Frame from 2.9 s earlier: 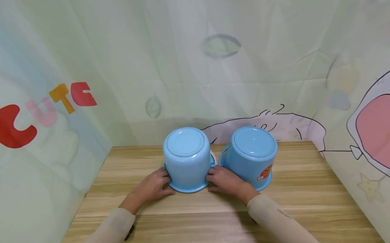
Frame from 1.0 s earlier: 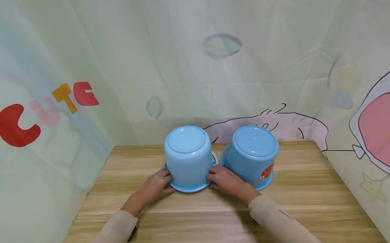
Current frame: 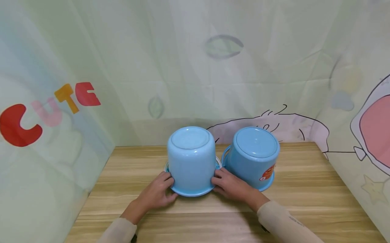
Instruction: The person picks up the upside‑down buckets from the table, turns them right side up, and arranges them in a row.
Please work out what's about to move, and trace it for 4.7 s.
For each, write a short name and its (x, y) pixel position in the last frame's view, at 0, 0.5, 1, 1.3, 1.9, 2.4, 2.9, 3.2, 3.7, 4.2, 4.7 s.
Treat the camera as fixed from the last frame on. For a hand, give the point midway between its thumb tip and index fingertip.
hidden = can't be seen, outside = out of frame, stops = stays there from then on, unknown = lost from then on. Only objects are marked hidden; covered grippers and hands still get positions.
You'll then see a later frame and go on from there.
light blue bucket with white handle: (192, 161) (193, 160) (194, 158) (194, 156) (196, 151) (196, 149) (197, 143) (198, 140) (199, 140) (198, 142) (198, 145)
left hand: (169, 189) (166, 188) (164, 184) (163, 183) (162, 178) (161, 175) (162, 168) (164, 164) (165, 156) (165, 149) (166, 143)
right hand: (206, 186) (209, 184) (210, 180) (212, 179) (216, 173) (216, 170) (217, 166) (219, 162) (220, 158) (218, 153) (219, 148)

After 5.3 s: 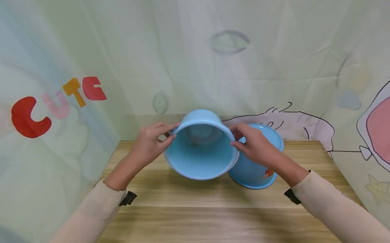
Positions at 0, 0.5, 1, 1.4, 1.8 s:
light blue bucket with white handle: (201, 145) (202, 150) (201, 153) (202, 155) (201, 159)

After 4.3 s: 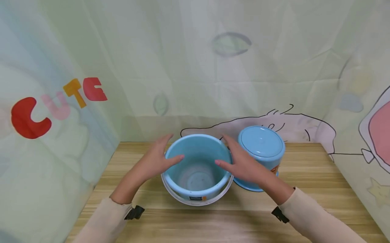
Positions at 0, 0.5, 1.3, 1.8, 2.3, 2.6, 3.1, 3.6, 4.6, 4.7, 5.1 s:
light blue bucket with white handle: (197, 169) (197, 168) (197, 164) (197, 159) (197, 153) (196, 150) (195, 147) stops
left hand: (170, 145) (170, 157) (170, 153) (170, 148) (171, 142) (171, 139) (170, 134) (170, 133) (172, 128) (174, 130) (185, 136)
right hand: (212, 148) (213, 159) (214, 153) (211, 146) (210, 140) (208, 136) (207, 132) (206, 131) (222, 128) (226, 130) (245, 137)

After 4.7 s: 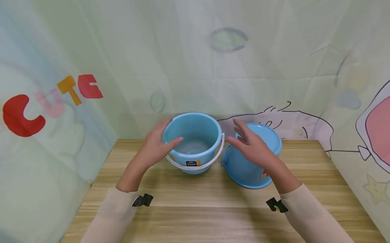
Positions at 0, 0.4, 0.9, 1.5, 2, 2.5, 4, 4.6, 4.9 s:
left hand: (170, 128) (181, 134) (203, 149) (220, 168) (230, 182) (230, 185) (226, 183) (226, 182) (225, 179)
right hand: (223, 128) (242, 135) (265, 143) (277, 155) (276, 168) (270, 178) (260, 180) stops

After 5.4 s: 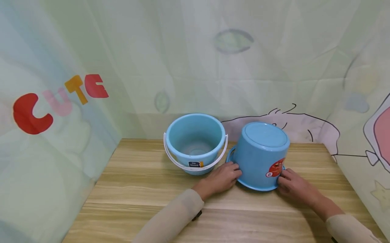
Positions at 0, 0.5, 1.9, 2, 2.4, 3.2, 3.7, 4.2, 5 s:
blue bucket with red sticker: (260, 157) (260, 157) (260, 151) (260, 151) (263, 148) (263, 139) (265, 139) (265, 142) (268, 148)
left hand: (229, 177) (227, 178) (225, 173) (225, 172) (229, 170) (227, 162) (228, 160) (230, 159) (232, 149)
right hand: (269, 185) (271, 186) (276, 181) (277, 180) (283, 176) (286, 167) (290, 165) (294, 161) (295, 151)

